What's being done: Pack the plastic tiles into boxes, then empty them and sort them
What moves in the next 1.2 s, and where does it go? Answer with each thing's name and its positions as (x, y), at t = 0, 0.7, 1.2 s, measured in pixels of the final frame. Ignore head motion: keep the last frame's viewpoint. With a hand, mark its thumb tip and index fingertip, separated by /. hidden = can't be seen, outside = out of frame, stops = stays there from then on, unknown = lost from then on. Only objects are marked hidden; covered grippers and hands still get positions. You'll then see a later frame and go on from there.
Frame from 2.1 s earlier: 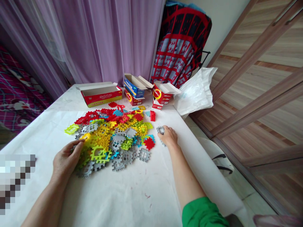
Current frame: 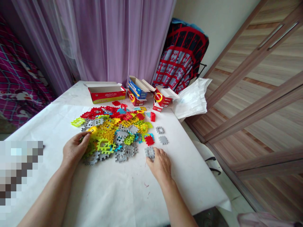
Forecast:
gray window-grid tile: (150, 153) (161, 130) (161, 130)
right hand: (149, 157)/(152, 150) (160, 131)/(165, 126) (159, 133)/(164, 127)

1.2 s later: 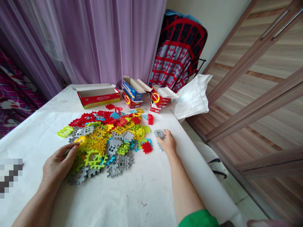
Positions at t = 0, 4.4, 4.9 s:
gray window-grid tile: (160, 134) (172, 119) (173, 120)
right hand: (158, 137)/(163, 130) (170, 121)/(176, 117) (176, 131)/(177, 129)

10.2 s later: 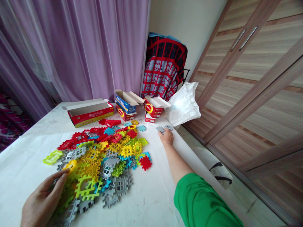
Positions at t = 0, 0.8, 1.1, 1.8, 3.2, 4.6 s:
yellow window-grid tile: (126, 151) (126, 151) (126, 151) (127, 152) (126, 154) (153, 132)
right hand: (160, 132)/(164, 130) (162, 139)/(161, 139) (151, 146)/(149, 145) (129, 158)/(126, 154) (128, 158)/(129, 153) (153, 135)/(157, 132)

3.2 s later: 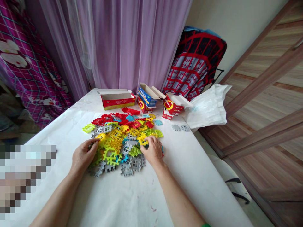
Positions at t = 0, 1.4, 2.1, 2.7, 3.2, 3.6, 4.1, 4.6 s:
yellow window-grid tile: (143, 139) (169, 127) stops
right hand: (144, 144)/(145, 139) (168, 130)/(172, 129) (163, 126)/(159, 124) (174, 136)/(170, 133) (172, 133)/(168, 130) (172, 133)/(170, 130) (178, 133)/(176, 131) (179, 133)/(176, 130)

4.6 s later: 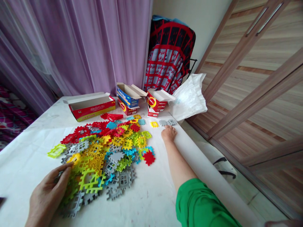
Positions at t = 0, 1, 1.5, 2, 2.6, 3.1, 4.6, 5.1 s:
solid red tile: (149, 158) (149, 158) (149, 158) (149, 158) (149, 158) (149, 157) (179, 129) (180, 129)
right hand: (167, 129)/(164, 127) (163, 117)/(160, 114) (161, 114)/(157, 112) (158, 112)/(155, 110) (156, 141)/(153, 140) (148, 163)/(149, 155) (180, 131)/(181, 129) (150, 154)/(148, 148)

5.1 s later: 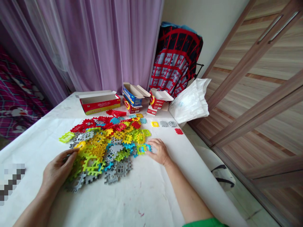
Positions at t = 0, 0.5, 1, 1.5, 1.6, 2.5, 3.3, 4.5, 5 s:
lime green open-frame tile: (142, 149) (147, 144) (163, 140) (164, 138) (165, 137) (167, 135) (170, 132) stops
right hand: (147, 151)/(146, 145) (151, 144)/(148, 146) (164, 141)/(167, 139) (164, 141)/(167, 138) (165, 141)/(169, 137) (167, 138)/(170, 135) (168, 134)/(172, 133) (167, 126)/(160, 120) (165, 126)/(158, 121)

